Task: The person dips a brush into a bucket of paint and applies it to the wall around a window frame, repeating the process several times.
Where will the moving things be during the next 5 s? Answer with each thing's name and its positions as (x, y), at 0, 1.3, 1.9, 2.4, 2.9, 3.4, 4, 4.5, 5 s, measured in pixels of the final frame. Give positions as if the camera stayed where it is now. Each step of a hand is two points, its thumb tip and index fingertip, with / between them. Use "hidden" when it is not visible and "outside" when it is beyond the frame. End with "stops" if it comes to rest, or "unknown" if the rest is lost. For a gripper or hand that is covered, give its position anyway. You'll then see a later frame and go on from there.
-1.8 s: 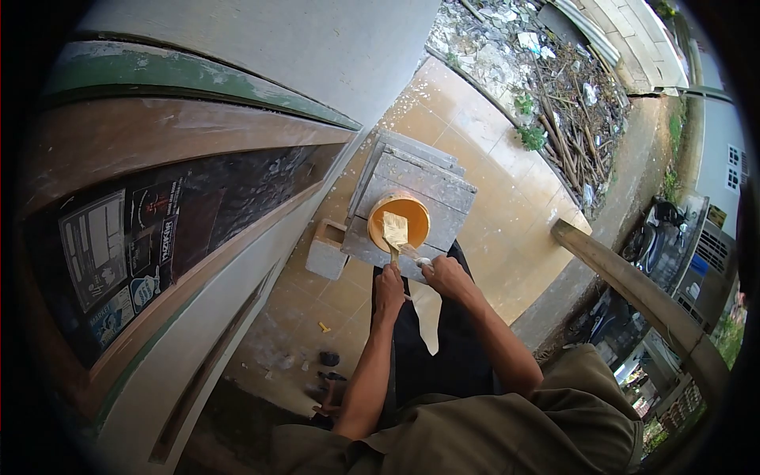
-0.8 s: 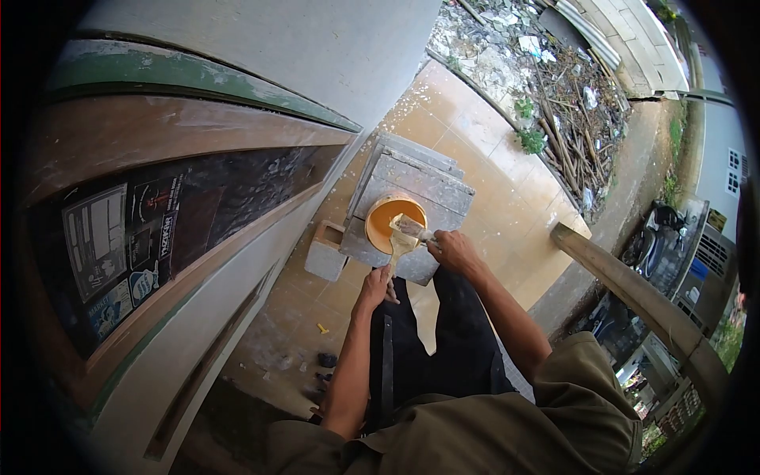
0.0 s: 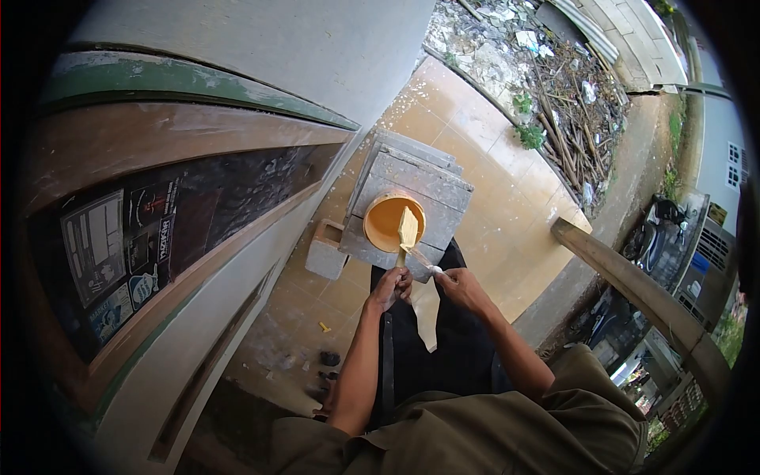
wide paintbrush: (407, 235) (389, 233) (390, 236) (388, 235) (397, 241) (397, 244) (390, 242) (382, 241) (384, 239)
metal putty scraper: (423, 261) (404, 247) (407, 244) (402, 251) (410, 233) (405, 234) (413, 229) (413, 227) (417, 233)
left hand: (406, 267)/(402, 277) (400, 259)/(403, 273) (394, 262)/(400, 276) (393, 263)/(398, 278) (396, 273)/(394, 288) (398, 275)/(397, 290) (392, 273)/(391, 288) stops
right hand: (438, 273)/(445, 285) (416, 263)/(424, 272) (414, 260)/(425, 270) (412, 261)/(425, 270) (417, 240)/(429, 255) (413, 239)/(426, 257) (418, 235)/(423, 252) (416, 233)/(429, 244) (427, 244)/(434, 252)

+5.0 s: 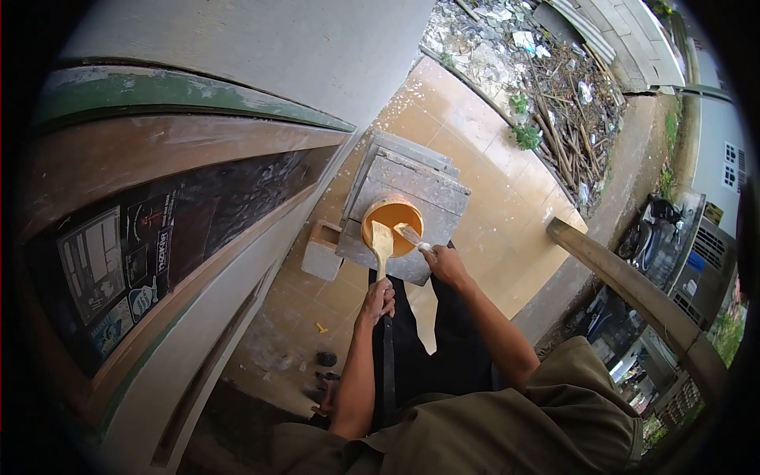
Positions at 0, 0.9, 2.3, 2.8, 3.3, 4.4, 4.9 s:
wide paintbrush: (382, 245) (393, 244) (392, 233) (397, 235) (388, 226) (398, 230) (390, 220)
metal putty scraper: (414, 239) (429, 235) (432, 193) stops
left hand: (386, 278)/(386, 292) (395, 276)/(394, 292) (412, 275)/(409, 285) (366, 258)/(359, 239) (365, 258)/(359, 240) (362, 249)/(352, 229) (369, 236)/(367, 217)
right hand: (424, 250)/(432, 257) (443, 256)/(449, 242) (399, 251)/(403, 254) (413, 247)/(416, 248) (400, 230)/(403, 226) (414, 251)/(418, 244) (391, 238)/(402, 243)

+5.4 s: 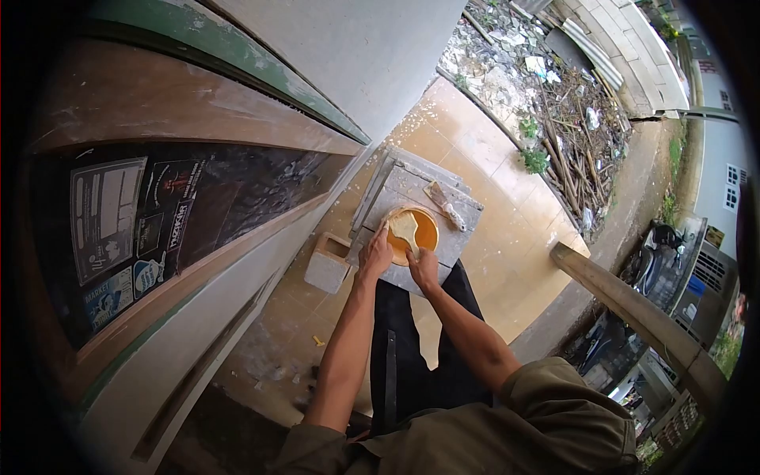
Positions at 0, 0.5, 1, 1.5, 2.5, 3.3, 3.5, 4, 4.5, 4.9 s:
wide paintbrush: (405, 229) (422, 239) (476, 182) hidden hidden hidden hidden hidden hidden hidden
left hand: (385, 242)/(384, 222) (381, 240)/(380, 223) (298, 310)/(298, 284) unknown
right hand: (406, 249)/(414, 255) (427, 265)/(434, 270) (491, 240)/(500, 245) unknown

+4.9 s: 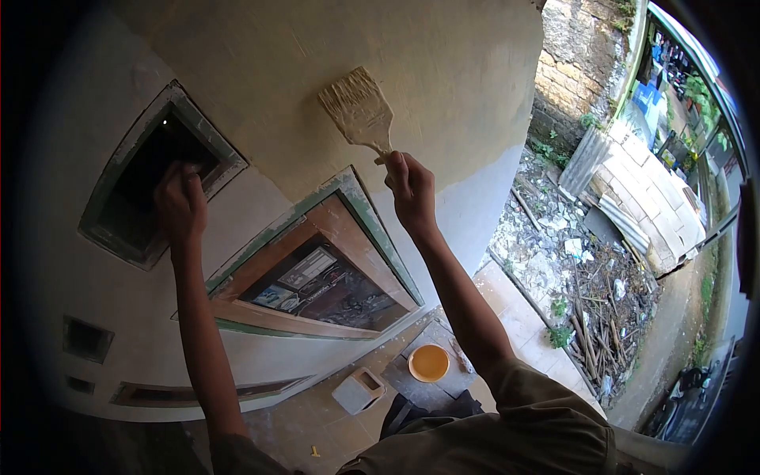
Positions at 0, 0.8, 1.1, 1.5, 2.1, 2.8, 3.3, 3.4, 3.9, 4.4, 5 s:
wide paintbrush: (362, 114) (400, 105) (420, 188) (403, 175) (414, 172) (367, 44) (391, 122) (390, 97) (386, 102) (456, 300) (432, 361)
left hand: (188, 166)/(194, 168) (188, 168)/(194, 168) (188, 168)/(193, 168) (188, 167)/(193, 169) (188, 167)/(193, 169) (188, 169)/(193, 171) (189, 168)/(194, 169) (188, 166)/(193, 169) (187, 171)/(190, 179) (277, 271)/(268, 268) (396, 367)/(396, 369)
right hand: (397, 156)/(381, 169) (429, 146)/(410, 157) (440, 212)/(428, 221) (425, 204)/(413, 213) (437, 205)/(426, 218) (407, 91)/(380, 111) (419, 155)/(402, 167) (420, 140)/(400, 151) (415, 141)/(400, 153) (473, 320)/(464, 329) (440, 367)/(444, 373)

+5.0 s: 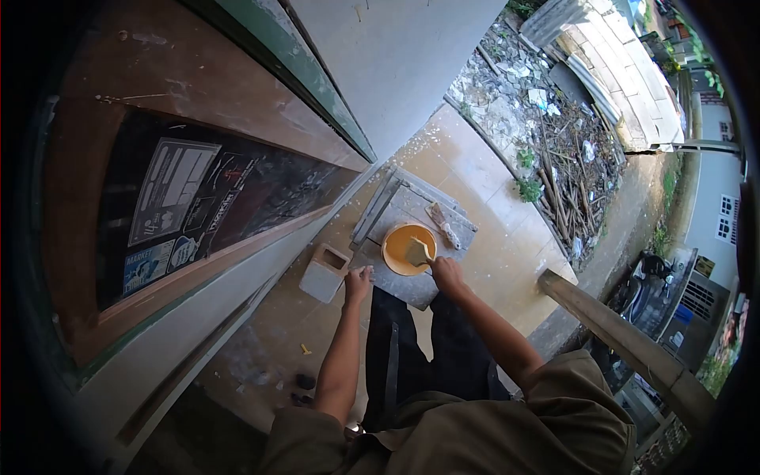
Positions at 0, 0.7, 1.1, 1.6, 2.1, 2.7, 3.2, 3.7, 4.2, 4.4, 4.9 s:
wide paintbrush: (418, 253) (409, 250) (410, 259) (401, 251) (401, 255) (436, 245) outside outside outside outside outside
left hand: (369, 266)/(369, 267) (386, 270)/(384, 267) (385, 274)/(383, 263) (384, 278)/(382, 263) (386, 279)/(384, 265) (348, 282)/(345, 259) unknown
right hand: (431, 262)/(436, 268) (414, 253)/(417, 258) (420, 270)/(427, 276) (412, 252)/(417, 251) (414, 256)/(419, 257) (458, 260)/(456, 270) (555, 49)/(511, 74) outside/(465, 8) (506, 9)/(472, 43) (536, 8)/(493, 41) (455, 33)/(428, 61)

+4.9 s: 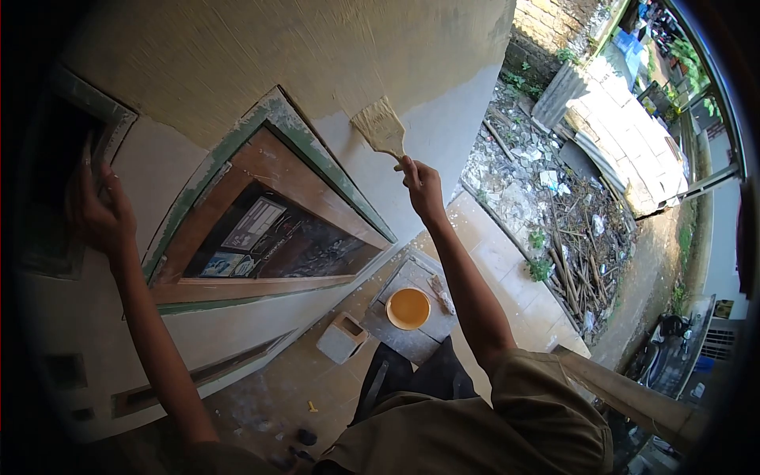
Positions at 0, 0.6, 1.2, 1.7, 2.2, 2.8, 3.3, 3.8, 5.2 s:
wide paintbrush: (382, 131) (383, 106) (374, 92) (390, 137) (346, 137) (346, 130) (353, 140) (382, 165) (356, 154)
left hand: (103, 164)/(86, 156) (103, 164)/(86, 148) (103, 161)/(87, 149) (104, 161)/(87, 146) (106, 163)/(86, 156) (105, 159)/(86, 144) (104, 164)/(87, 155) (104, 163)/(88, 148) (283, 195)/(287, 173)
right hand: (406, 158)/(398, 172) (410, 138)/(399, 154) (408, 131)/(394, 147) (410, 171)/(400, 183) (374, 171)/(368, 182) (374, 165)/(366, 177) (384, 177)/(375, 188) (404, 190)/(397, 200) (382, 183)/(370, 191)

